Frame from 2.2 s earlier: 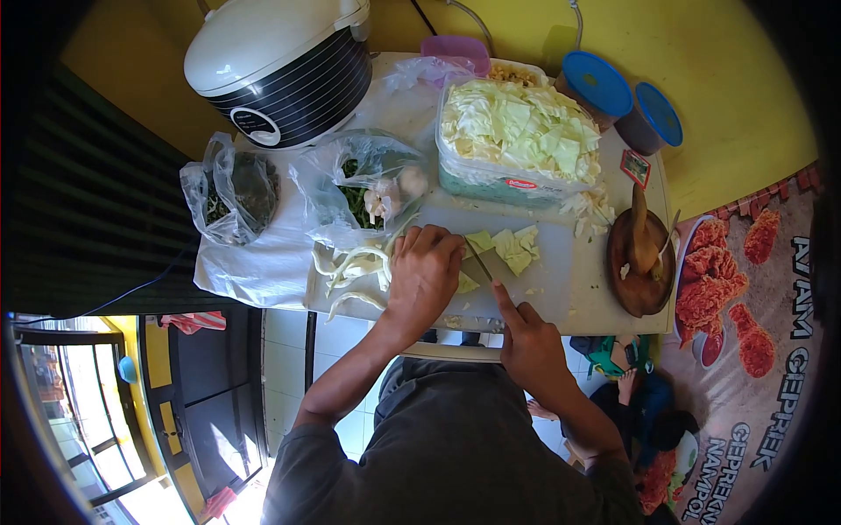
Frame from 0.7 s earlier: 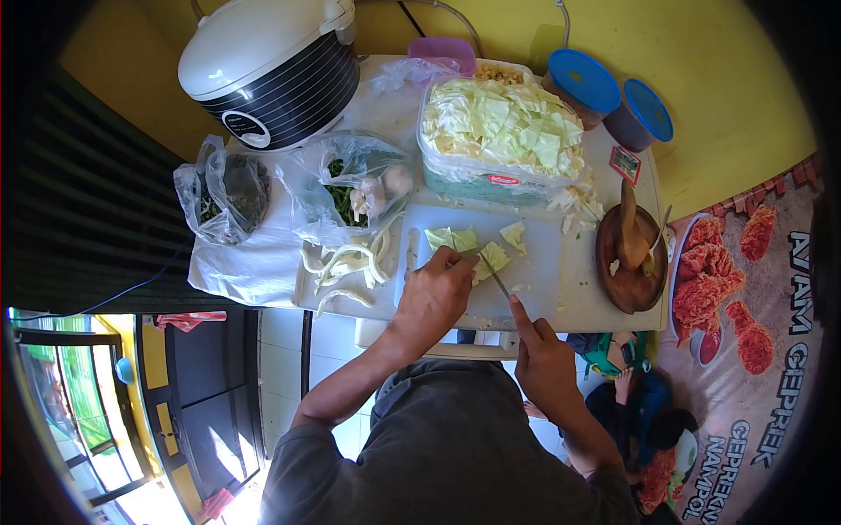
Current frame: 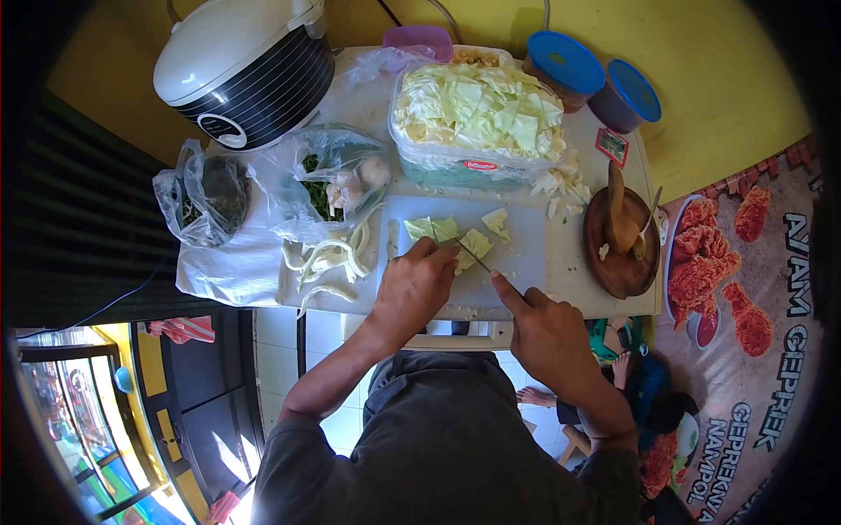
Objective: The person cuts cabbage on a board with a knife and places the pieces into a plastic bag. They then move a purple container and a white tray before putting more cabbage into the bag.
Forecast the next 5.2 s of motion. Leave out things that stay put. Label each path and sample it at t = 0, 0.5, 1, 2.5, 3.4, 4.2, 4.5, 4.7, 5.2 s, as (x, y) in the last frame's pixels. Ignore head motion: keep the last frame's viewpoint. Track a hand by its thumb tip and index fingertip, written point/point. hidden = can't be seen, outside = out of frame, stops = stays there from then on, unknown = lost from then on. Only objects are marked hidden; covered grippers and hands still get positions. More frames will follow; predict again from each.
black-handled knife: (490, 272) (506, 296) (477, 298) (482, 291) (538, 238) (541, 238) (544, 239) stops
cut cabbage leaf pieces: (431, 230) (431, 230) (431, 230) (431, 230) (449, 229) (483, 74) (470, 77) (477, 87) hidden
left hand: (452, 265)/(455, 250) (415, 262)/(420, 240) (410, 273)/(410, 255) (411, 276)/(407, 256) (445, 240)/(446, 211) (496, 91)/(486, 60) (478, 77)/(474, 67) (469, 91)/(468, 79) (451, 203)/(466, 186)
right hand: (522, 317)/(499, 276) (530, 340)/(518, 303) (498, 338)/(484, 297) (506, 323)/(484, 287) (536, 272)/(545, 237) (539, 272)/(549, 238) (542, 275)/(552, 240) stops

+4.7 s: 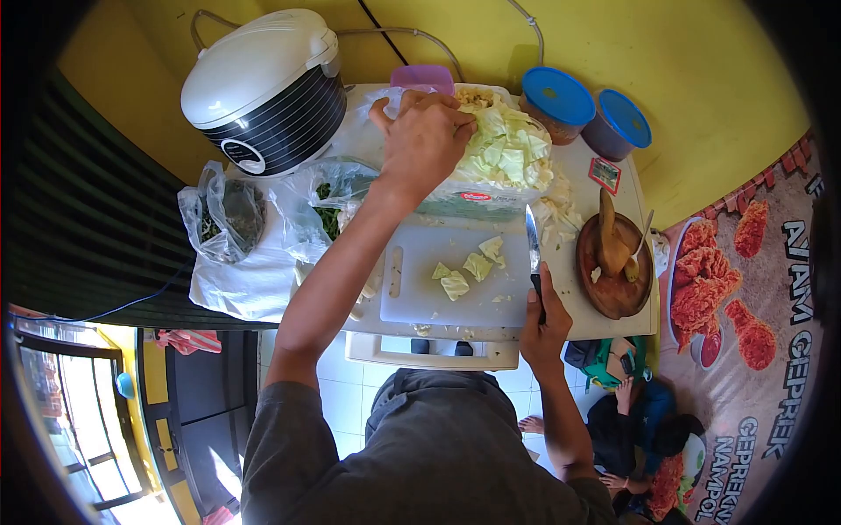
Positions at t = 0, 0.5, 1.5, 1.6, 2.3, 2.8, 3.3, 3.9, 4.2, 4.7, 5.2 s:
cut cabbage leaf pieces: (493, 249) (493, 249) (493, 255) (497, 255) (527, 249) (513, 127) (509, 117) hidden hidden hidden hidden
cut cabbage leaf pieces: (465, 276) (465, 276) (465, 276) (465, 276) (465, 276) (465, 276) (465, 276) (471, 278) (481, 265) (521, 214) (472, 131)
left hand: (465, 129)/(464, 117) (449, 230)/(461, 214) (477, 252)/(481, 235) (480, 257)/(483, 244) (520, 258)/(521, 239) (519, 132)/(515, 122) (517, 126)/(518, 103) (455, 298)/(467, 272) (471, 273)/(481, 244) (511, 232)/(518, 190) (468, 139)/(466, 130)

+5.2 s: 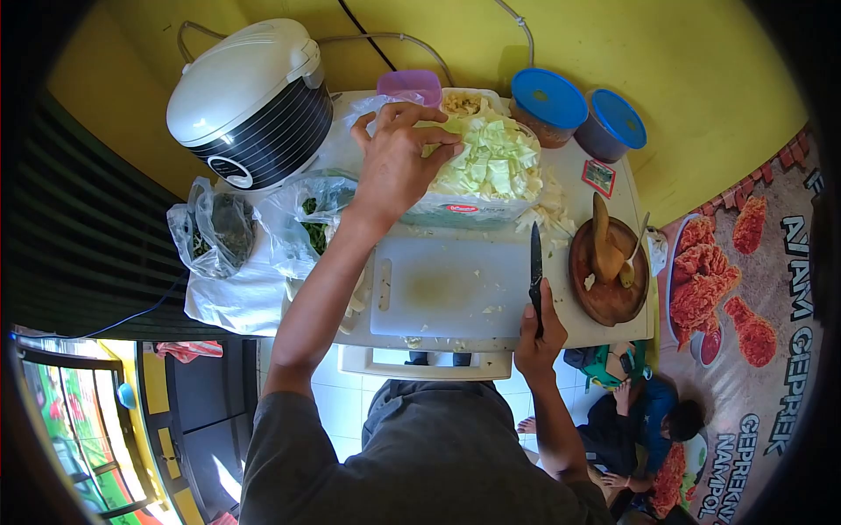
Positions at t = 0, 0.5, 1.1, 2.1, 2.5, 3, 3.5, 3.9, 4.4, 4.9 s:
black-handled knife: (536, 278) (532, 275) (549, 308) (538, 293) stops
translucent white plastic bag: (376, 105) (376, 105) (376, 105) (376, 105) (376, 105) (376, 105) (376, 105) (378, 113) (341, 117) (341, 275)
bunch of cabbage stem strips: (355, 302) (355, 302) (355, 302) (330, 295) (338, 291) (367, 282) (425, 279) (422, 280) (418, 281) (459, 273)
left hand: (453, 150)/(451, 140) (445, 156)/(448, 112) (323, 298)/(311, 278) (321, 322)/(302, 280) (337, 312)/(328, 280) (373, 311)/(361, 278) (346, 237)/(345, 205) (368, 159)/(344, 148) (300, 116)/(296, 98) (254, 257)/(221, 203)
right hand: (530, 311)/(542, 279) (526, 308)/(540, 276) (546, 323)/(554, 298) (374, 338)/(368, 288) (349, 333)/(342, 263) (367, 317)/(355, 257) (423, 305)/(428, 251) (405, 318)/(422, 247) (404, 314)/(412, 246) (423, 302)/(420, 269)

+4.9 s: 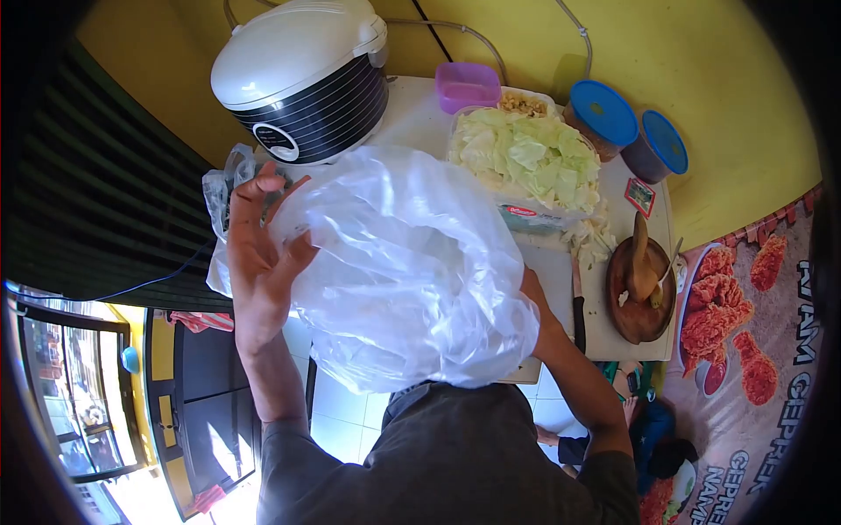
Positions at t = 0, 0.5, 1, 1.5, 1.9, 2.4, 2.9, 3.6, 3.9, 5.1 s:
translucent white plastic bag: (410, 266) (453, 290) (478, 301) (481, 265) (488, 268) (491, 279) (498, 282) (498, 281) (499, 275) (506, 280)
bunch of cabbage stem strips: (506, 275) (543, 272) (534, 311) (470, 268) (494, 277) stops
left hand: (310, 236)/(277, 173) (408, 272)/(390, 212) (459, 288)/(445, 231) (424, 222)/(418, 194) (437, 270)/(457, 208) (438, 263)/(457, 209) (455, 279)/(442, 218) (450, 289)/(462, 231) (435, 269)/(435, 212) (442, 284)/(450, 222)
right hand: (468, 300)/(469, 266) (534, 295)/(542, 260) (529, 361)/(514, 301) (468, 289)/(463, 249) (497, 344)/(482, 320) (478, 368)/(446, 345) (513, 367)/(507, 357) (544, 315)/(536, 299) (589, 315)/(586, 298) (565, 239)/(571, 187)

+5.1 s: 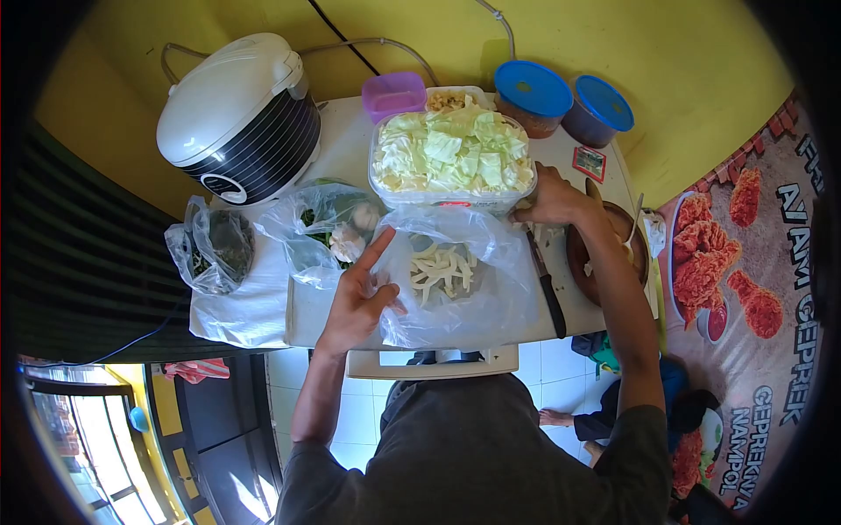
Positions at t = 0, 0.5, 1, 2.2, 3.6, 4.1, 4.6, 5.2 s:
translucent white plastic bag: (455, 274) (454, 273) (442, 277) (433, 273) (434, 277) (433, 274) (442, 275) (445, 274)
pile of pale cabbage scraps: (539, 214) (546, 207) (464, 243) (527, 209) (462, 239) (438, 281) (446, 278) (446, 278)
left hand: (393, 291)/(390, 230) (395, 288)/(390, 227) (396, 291)/(394, 225) (375, 287)/(369, 226) (389, 297)/(392, 225) stops
right hand: (516, 221)/(514, 170) (545, 185)/(548, 172) (465, 282)/(470, 270) (519, 217)/(530, 183) (463, 248)/(484, 236) (452, 272)/(430, 260) (563, 213)/(552, 187) (546, 256)/(525, 224)

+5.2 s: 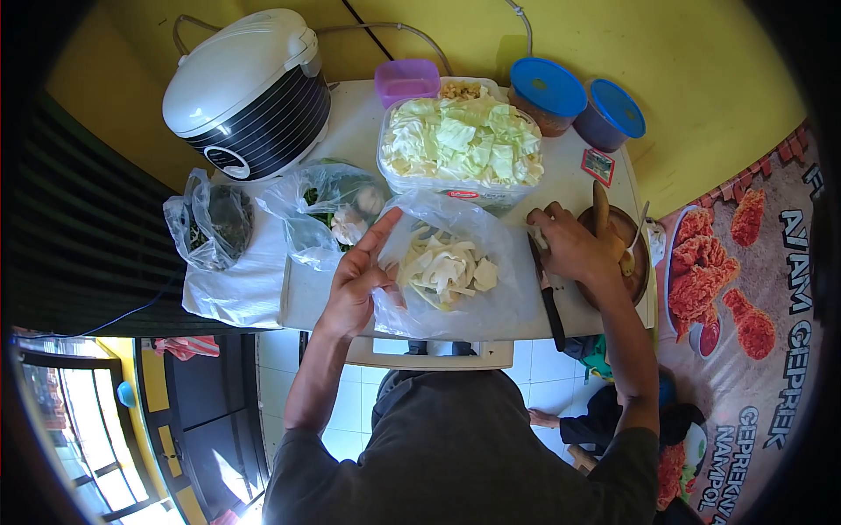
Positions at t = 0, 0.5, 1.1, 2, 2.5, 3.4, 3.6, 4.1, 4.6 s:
right hand: (549, 255)/(530, 220) (543, 236)/(535, 222) (461, 293)/(441, 273) (548, 249)/(540, 235) (512, 263)/(506, 245) (540, 243)/(537, 232) (498, 275)/(490, 258) (550, 242)/(522, 215) (549, 242)/(542, 235)

